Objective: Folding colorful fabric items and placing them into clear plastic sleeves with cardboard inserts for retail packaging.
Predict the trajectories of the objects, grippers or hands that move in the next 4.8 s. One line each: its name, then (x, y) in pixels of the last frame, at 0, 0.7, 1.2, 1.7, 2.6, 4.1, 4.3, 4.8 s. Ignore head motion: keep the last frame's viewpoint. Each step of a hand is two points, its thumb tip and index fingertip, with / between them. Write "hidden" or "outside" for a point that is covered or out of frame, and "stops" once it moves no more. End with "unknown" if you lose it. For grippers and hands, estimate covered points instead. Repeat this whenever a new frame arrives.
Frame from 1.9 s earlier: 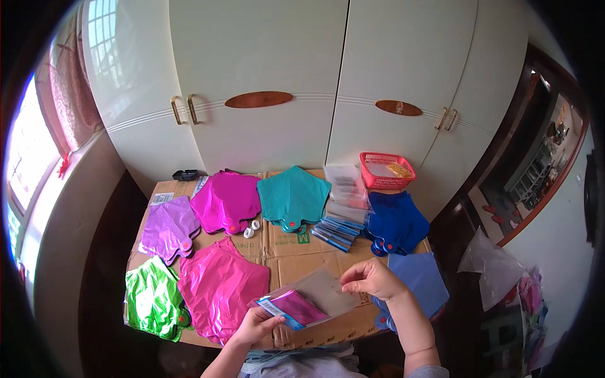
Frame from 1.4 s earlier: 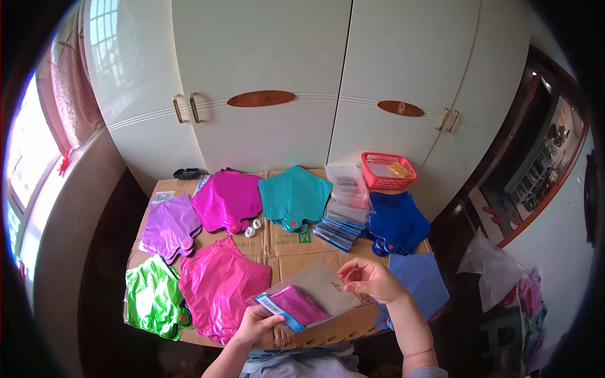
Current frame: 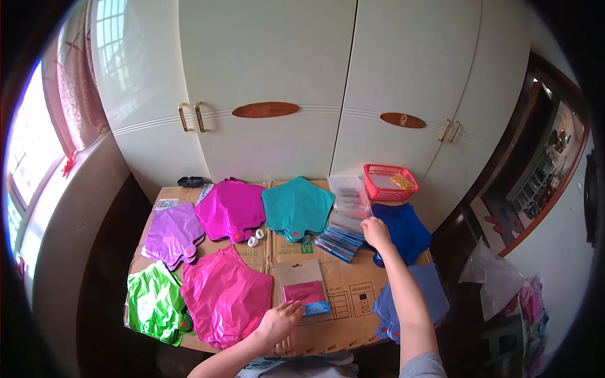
thin clear straw: hidden (348, 233) (321, 327) (322, 323) (322, 300) (322, 289) stops
left hand: (298, 318)/(302, 307) (297, 315)/(297, 312) (295, 317)/(296, 310) (297, 324)/(300, 316) (308, 319)/(313, 298) (321, 331)/(323, 326) (322, 330)/(322, 327) (325, 327)/(323, 325)
right hand: (363, 225)/(362, 226) (353, 239)/(355, 236) (334, 343)/(331, 339) (326, 329)/(326, 324) (326, 321)/(326, 312) (329, 317)/(321, 289) (328, 315)/(321, 290) (328, 310)/(320, 290)

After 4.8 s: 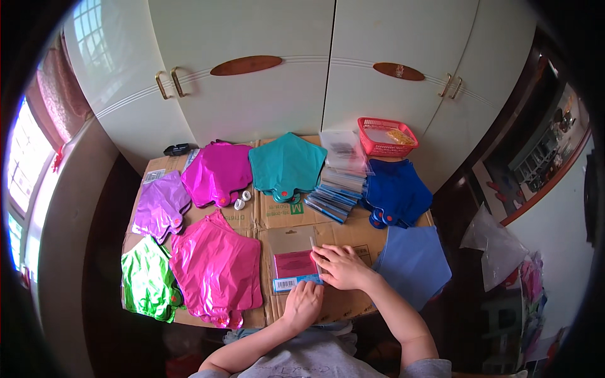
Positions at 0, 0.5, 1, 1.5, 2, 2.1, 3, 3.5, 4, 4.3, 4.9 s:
clear plastic sleeve with folded pink foil balloons: (294, 260) (297, 258) (298, 259) (299, 258) (299, 259) (299, 259) (310, 257) (456, 250) hidden hidden hidden
thin adhesive backing strip: hidden (307, 282) (260, 283) hidden hidden hidden hidden hidden hidden hidden hidden
left hand: (319, 295)/(318, 292) (316, 295)/(315, 291) (236, 266)/(239, 268) (275, 299)/(277, 286) (276, 283)/(270, 281) (276, 282)/(269, 281) (284, 280)/(286, 274) (255, 270)/(263, 273) (190, 320)/(192, 316) (186, 341)/(186, 339) (213, 355)/(214, 358)
right hand: (322, 276)/(313, 254) (324, 280)/(314, 279) (314, 300)/(313, 280) (316, 294)/(315, 282) (316, 287)/(321, 284) (316, 287)/(322, 283) (331, 282)/(328, 279) (463, 266)/(465, 263) (455, 260)/(455, 257) (432, 244)/(432, 236) (206, 314)/(203, 303)

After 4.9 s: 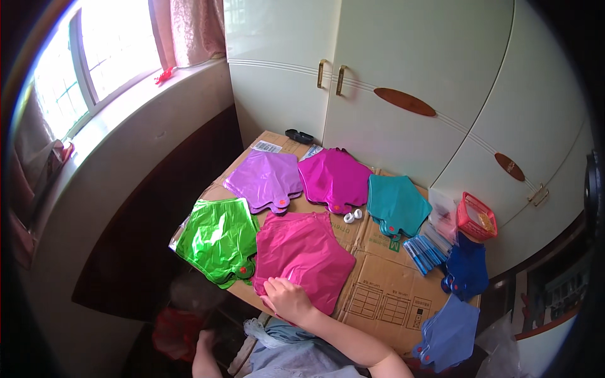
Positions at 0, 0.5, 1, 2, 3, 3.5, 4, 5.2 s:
pink star foil balloon: (302, 260) (304, 259) (307, 258) (385, 290) (385, 296) stops
light blue star foil balloon: (449, 334) (449, 334) (449, 334) (449, 334) (455, 333) (454, 333) (489, 352) (468, 264)
dark blue star foil balloon: (466, 268) (466, 268) (466, 268) (466, 268) (466, 268) (466, 268) (466, 268) (445, 259)
left hand: (218, 327)/(217, 330) (190, 294)/(188, 292) (286, 289)/(277, 271) unknown
right hand: (264, 297)/(268, 287) (273, 287)/(282, 287) (344, 261)/(332, 255) (345, 317)/(354, 309) (427, 336)/(427, 336) (447, 337)/(445, 338) (519, 347)/(518, 349) (447, 266)/(448, 267)

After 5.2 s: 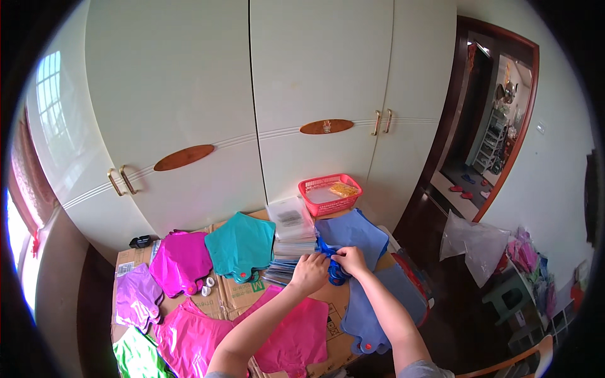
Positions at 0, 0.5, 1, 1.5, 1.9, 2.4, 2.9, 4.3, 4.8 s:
light blue star foil balloon: (353, 238) (373, 231) (407, 158) (216, 248) (209, 248) (210, 245) hidden (135, 272) (137, 270)
dark blue star foil balloon: (327, 251) (344, 237) (415, 128) (293, 217) (229, 263) hidden hidden hidden hidden
teal star foil balloon: (240, 244) (240, 244) (240, 244) (240, 244) (236, 252) (231, 262) (271, 186) hidden hidden
left hand: (327, 273)/(328, 257) (332, 271)/(339, 257) (331, 268)/(335, 255) (218, 279)/(214, 274) (222, 278)/(219, 272) (229, 278)/(230, 267) (234, 274)/(242, 264) (176, 296)/(177, 288) (177, 291)/(174, 287)
right hand: (332, 256)/(336, 255) (361, 238)/(360, 238) (376, 171)/(367, 167) (233, 265)/(237, 265) (234, 267)/(236, 266) (231, 259)/(239, 259) (287, 154)/(293, 151) (182, 284)/(184, 279) (180, 282)/(185, 277)

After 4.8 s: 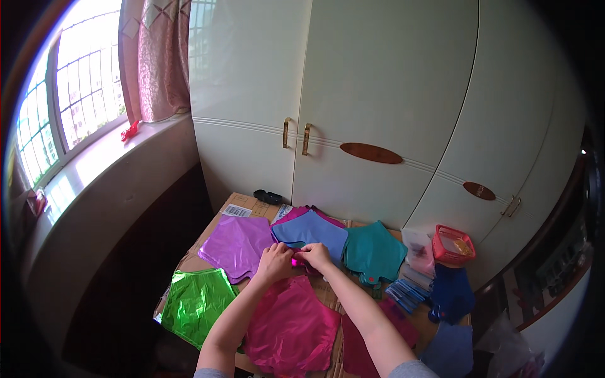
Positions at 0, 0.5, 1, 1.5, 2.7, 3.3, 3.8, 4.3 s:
light blue star foil balloon: (310, 232) (333, 223) (381, 164) (252, 240) (250, 240) (230, 266) (209, 296) (205, 305)
magenta star foil balloon: (296, 214) (311, 234) (339, 172) hidden hidden hidden hidden hidden
light purple star foil balloon: (235, 245) (235, 245) (235, 245) (235, 245) (235, 245) (289, 179) hidden hidden
left hand: (292, 262)/(291, 256) (307, 265)/(307, 245) (297, 258)/(294, 242) (222, 275)/(218, 264) (229, 265)/(220, 256) (233, 265)/(219, 245) (206, 309)/(199, 291) (201, 318)/(197, 303)
right hand: (295, 254)/(300, 252) (324, 233)/(324, 233) (342, 172)/(338, 169) (243, 272)/(244, 269) (240, 265)/(244, 261) (308, 177)/(309, 176) (216, 331)/(221, 331) (220, 347)/(222, 345)

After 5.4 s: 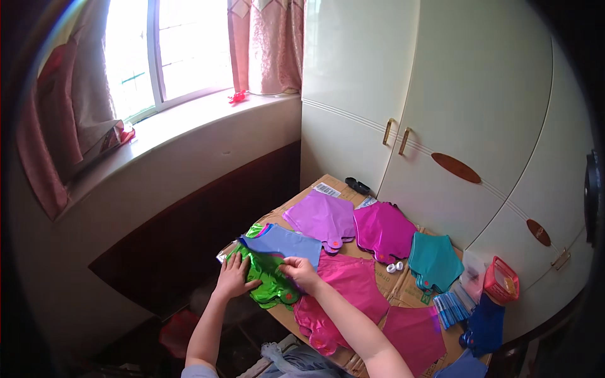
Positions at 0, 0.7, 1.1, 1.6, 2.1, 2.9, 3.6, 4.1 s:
pink star foil balloon: (413, 338) (413, 338) (413, 338) (429, 312) (419, 312) (398, 329) (402, 322) hidden
light blue star foil balloon: (289, 246) (477, 237) (413, 341) (406, 345) (393, 349) (384, 367) (381, 357) (384, 355)
green star foil balloon: (265, 276) (463, 242) hidden hidden hidden hidden hidden hidden
left hand: (260, 282)/(246, 256) (324, 299)/(322, 271) (386, 352)/(391, 337) (381, 345)/(388, 334) outside outside outside (359, 374)/outside
right hand: (278, 266)/(277, 265) (461, 283)/(462, 279) (376, 374)/(382, 367) (427, 356)/(442, 344) (418, 348)/(433, 334) (413, 348)/(431, 332) (413, 311)/(411, 312) (413, 316)/(414, 323)

